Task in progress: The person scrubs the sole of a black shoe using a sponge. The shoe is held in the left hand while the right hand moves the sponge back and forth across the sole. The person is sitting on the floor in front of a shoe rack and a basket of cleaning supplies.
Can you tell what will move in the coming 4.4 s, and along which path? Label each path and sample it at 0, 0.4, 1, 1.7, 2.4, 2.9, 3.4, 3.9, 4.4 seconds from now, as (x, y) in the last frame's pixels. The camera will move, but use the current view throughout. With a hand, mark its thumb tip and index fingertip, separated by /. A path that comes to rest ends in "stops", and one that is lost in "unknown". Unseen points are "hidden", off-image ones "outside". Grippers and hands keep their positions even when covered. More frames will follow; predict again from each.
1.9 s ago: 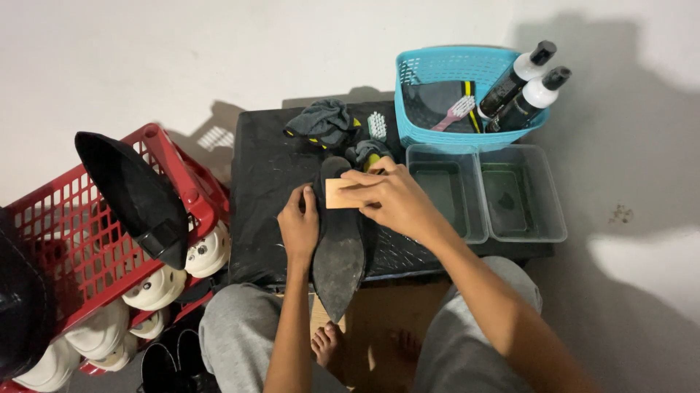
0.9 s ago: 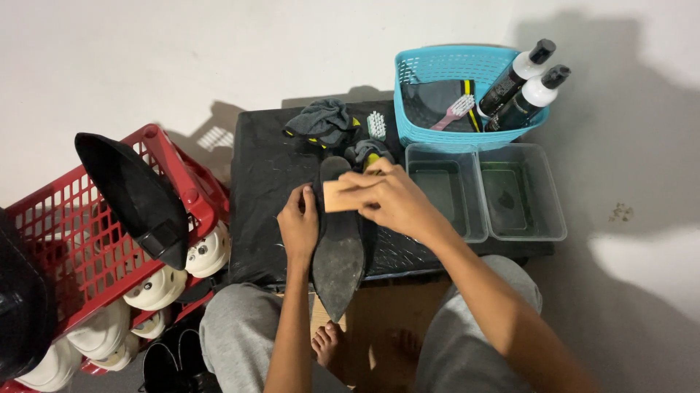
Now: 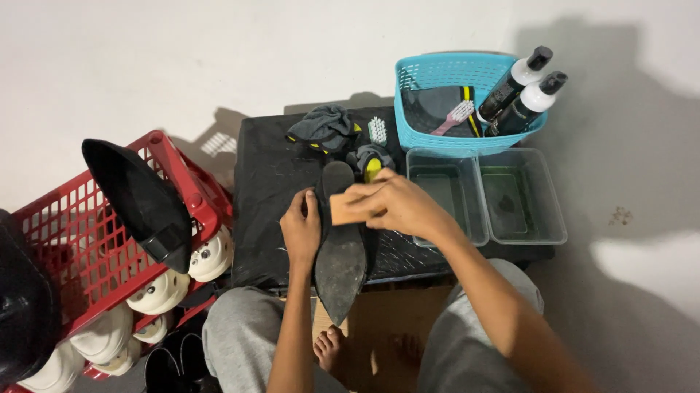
tan wooden block brush: (349, 209) (355, 197) (364, 196) (361, 200) (360, 211) (360, 199) (361, 207) (359, 199) (358, 206)
right hand: (369, 220)/(348, 207) (372, 209)/(358, 200) (382, 211)/(366, 200) (378, 217)/(359, 202) (381, 220)/(358, 210) (381, 211)/(358, 201) (383, 217)/(360, 206) stops

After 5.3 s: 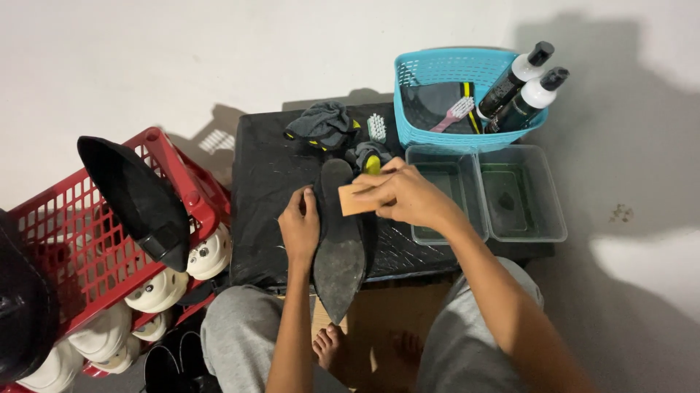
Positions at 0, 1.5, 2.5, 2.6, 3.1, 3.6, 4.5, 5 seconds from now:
tan wooden block brush: (358, 199) (337, 162) (347, 187) (342, 187) (340, 196) (345, 195) (343, 195) (341, 204)
right hand: (375, 208)/(358, 198) (334, 187)/(335, 183) (360, 208)/(348, 193) (356, 208)/(348, 195) (361, 208)/(340, 201) (363, 210)/(349, 201) (364, 210)/(339, 197) (348, 222)/(331, 202)

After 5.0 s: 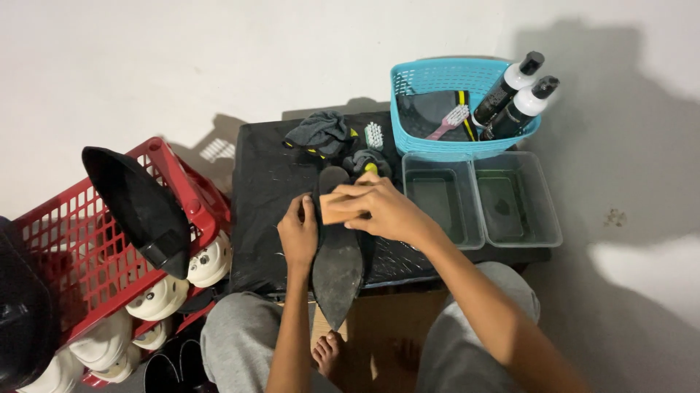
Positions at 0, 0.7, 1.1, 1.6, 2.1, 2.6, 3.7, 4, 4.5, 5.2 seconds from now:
right hand: (345, 226)/(329, 205) (347, 222)/(329, 203) (352, 222)/(334, 200) (349, 213)/(338, 195) (347, 222)/(334, 204) (338, 216)/(334, 201) (340, 219)/(340, 209) stops

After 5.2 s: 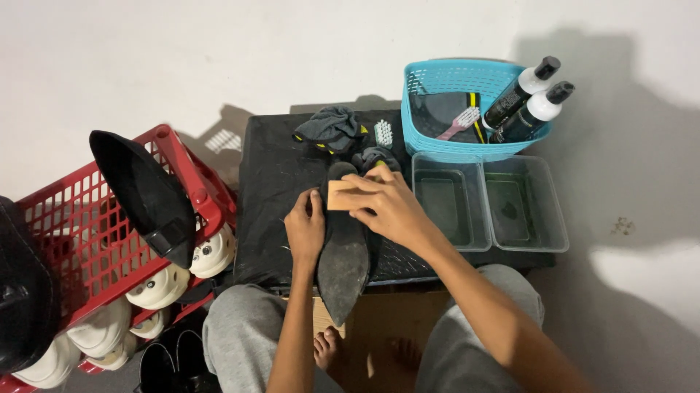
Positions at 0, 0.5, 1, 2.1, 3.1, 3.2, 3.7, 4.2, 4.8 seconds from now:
right hand: (346, 215)/(345, 203) (349, 218)/(341, 205) (352, 226)/(336, 211) (357, 212)/(343, 197) (348, 221)/(342, 209) (350, 221)/(344, 207) (347, 213)/(344, 203) (352, 208)/(337, 197) (357, 200)/(348, 191)

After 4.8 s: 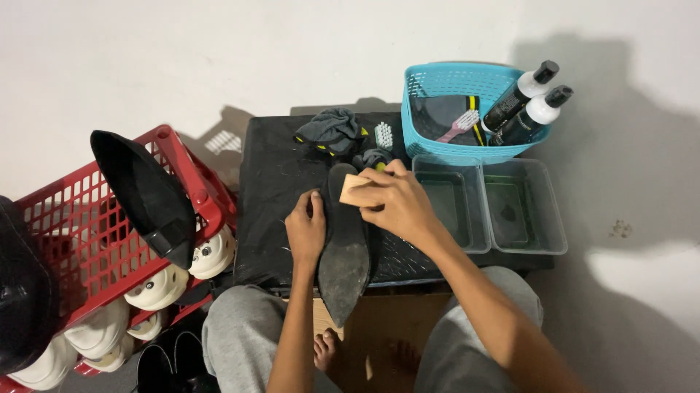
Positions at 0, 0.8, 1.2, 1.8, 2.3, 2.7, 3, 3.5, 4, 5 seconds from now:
tan wooden block brush: (358, 191) (363, 197) (366, 210) (366, 217) (366, 207) (365, 213) (363, 210) (367, 200) (365, 215) (367, 212)
right hand: (359, 201)/(350, 192) (370, 215)/(357, 203) (370, 229)/(359, 211) (371, 234)/(359, 216) (370, 229)/(357, 214) (370, 232)/(354, 215) (371, 232)/(352, 216) (373, 220)/(358, 207) (374, 231)/(355, 216) (374, 231)/(358, 215)

